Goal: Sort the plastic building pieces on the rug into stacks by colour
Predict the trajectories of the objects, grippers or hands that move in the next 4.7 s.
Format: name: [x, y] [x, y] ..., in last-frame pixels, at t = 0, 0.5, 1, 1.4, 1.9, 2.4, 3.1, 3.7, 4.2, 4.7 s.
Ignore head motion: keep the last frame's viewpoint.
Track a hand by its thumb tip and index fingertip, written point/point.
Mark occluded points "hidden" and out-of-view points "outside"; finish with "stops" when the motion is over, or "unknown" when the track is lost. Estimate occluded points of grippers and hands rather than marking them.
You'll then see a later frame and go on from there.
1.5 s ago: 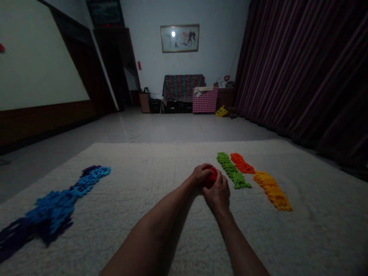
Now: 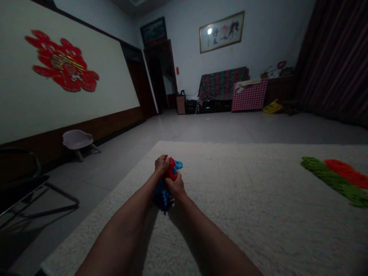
bunch of red building pieces: [171, 169] [175, 180] [173, 175] stops
bunch of green building pieces: [333, 180] [333, 180] [333, 180] [333, 180] [331, 177] [326, 177] [340, 184] [334, 184] [312, 197] [225, 187]
left hand: [168, 159]/[167, 156] [172, 163]/[174, 162] [226, 186]/[228, 184] [233, 188]/[235, 187] [246, 179]/[245, 178] [309, 158]/[295, 151] [339, 173]/[332, 169] [325, 178]/[326, 170] [298, 189]/[291, 177] [217, 182]/[214, 170]
right hand: [167, 179]/[173, 171] [178, 194]/[179, 181] [296, 208]/[287, 195] [343, 200]/[357, 189] [340, 194]/[355, 184] [341, 195]/[354, 184] [339, 194]/[361, 181] [333, 194]/[347, 178] [307, 204]/[306, 184] [221, 193]/[227, 181]

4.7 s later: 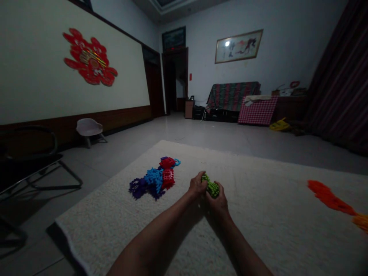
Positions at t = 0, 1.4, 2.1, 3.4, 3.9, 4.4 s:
bunch of green building pieces: [211, 186] [166, 174] stops
bunch of yellow building pieces: [362, 222] [362, 222] outside [327, 211] [336, 213] [324, 220]
bunch of orange building pieces: [329, 197] [329, 197] [329, 197] [329, 197] [332, 198] [338, 211]
left hand: [205, 181]/[205, 171] [176, 164]/[178, 162] [229, 196]/[231, 194] [274, 187]/[274, 183] [342, 194]/[323, 185] unknown
right hand: [206, 190]/[214, 182] [196, 190]/[192, 183] outside [335, 222]/[350, 210] [335, 216]/[366, 214] [328, 216]/[349, 207]

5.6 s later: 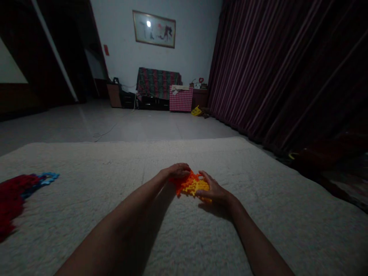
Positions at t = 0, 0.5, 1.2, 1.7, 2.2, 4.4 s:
bunch of yellow building pieces: [197, 188] [172, 195] [108, 214] [90, 214] [85, 218] hidden
bunch of orange building pieces: [183, 181] [153, 195] [76, 206] [75, 216] [67, 221] hidden
left hand: [190, 175]/[191, 175] [169, 180]/[172, 181] [105, 192]/[113, 185] [126, 224]/[128, 199] [128, 235]/[130, 210] unknown
right hand: [197, 192]/[198, 173] [168, 193]/[171, 181] [154, 187]/[157, 177] [143, 194]/[146, 190] [149, 199]/[150, 191] [139, 202]/[140, 196]

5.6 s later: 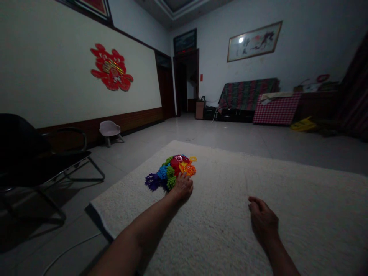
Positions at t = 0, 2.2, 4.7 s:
bunch of red building pieces: [177, 163] [177, 168] [224, 188]
bunch of green building pieces: [171, 176] [169, 183] [228, 222]
bunch of yellow building pieces: [185, 167] [182, 177] [233, 211]
bunch of orange building pieces: [189, 170] [189, 173] [210, 205]
bunch of light blue building pieces: [163, 172] [160, 178] [198, 193]
bunch of dark purple building pieces: [153, 182] [153, 192] [182, 203]
left hand: [192, 187]/[190, 185] [165, 155]/[165, 155] unknown
right hand: [252, 204]/[250, 200] [244, 200]/[244, 200] [235, 187]/[238, 181]

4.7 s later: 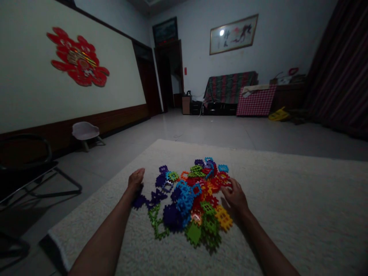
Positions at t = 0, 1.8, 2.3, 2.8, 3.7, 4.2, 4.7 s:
bunch of red building pieces: [212, 188] [237, 186] [234, 191] [245, 194] [269, 203] stops
bunch of green building pieces: [206, 228] [206, 228] [206, 228] [249, 240] [279, 234] stops
bunch of yellow building pieces: [222, 216] [222, 216] [222, 216] [241, 232] [271, 219] stops
bunch of orange building pieces: [198, 209] hidden hidden [233, 207] [248, 177] stops
bunch of light blue building pieces: [185, 197] [204, 201] [207, 200] [217, 187] [232, 181] stops
bunch of dark purple building pieces: [168, 211] [168, 211] [186, 199] [199, 188] [224, 189] [232, 196] [232, 196]
right hand: [223, 186]/[225, 179] [219, 192]/[217, 187] [174, 236]/[175, 223] [200, 224]/[198, 211] [234, 208]/[231, 207] [213, 211]/[211, 208] [213, 210]/[211, 207]

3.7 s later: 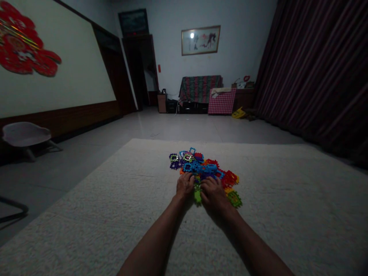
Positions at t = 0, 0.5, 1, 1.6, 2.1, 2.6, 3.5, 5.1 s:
bunch of light blue building pieces: [201, 169] [202, 169] [202, 169] [207, 169] [210, 170] [213, 171] stops
bunch of dark purple building pieces: [195, 177] [202, 181] [202, 181] [205, 182] [200, 181] [210, 185] stops
left hand: [192, 176]/[194, 178] [174, 156]/[174, 154] [189, 153]/[189, 153] [196, 158]/[196, 160] unknown
right hand: [202, 191]/[200, 190] [186, 197]/[184, 195] [186, 196]/[185, 194] [187, 194]/[188, 192] [194, 188]/[195, 186] [236, 171]/[237, 170] [232, 170]/[231, 169] [233, 170]/[230, 169]

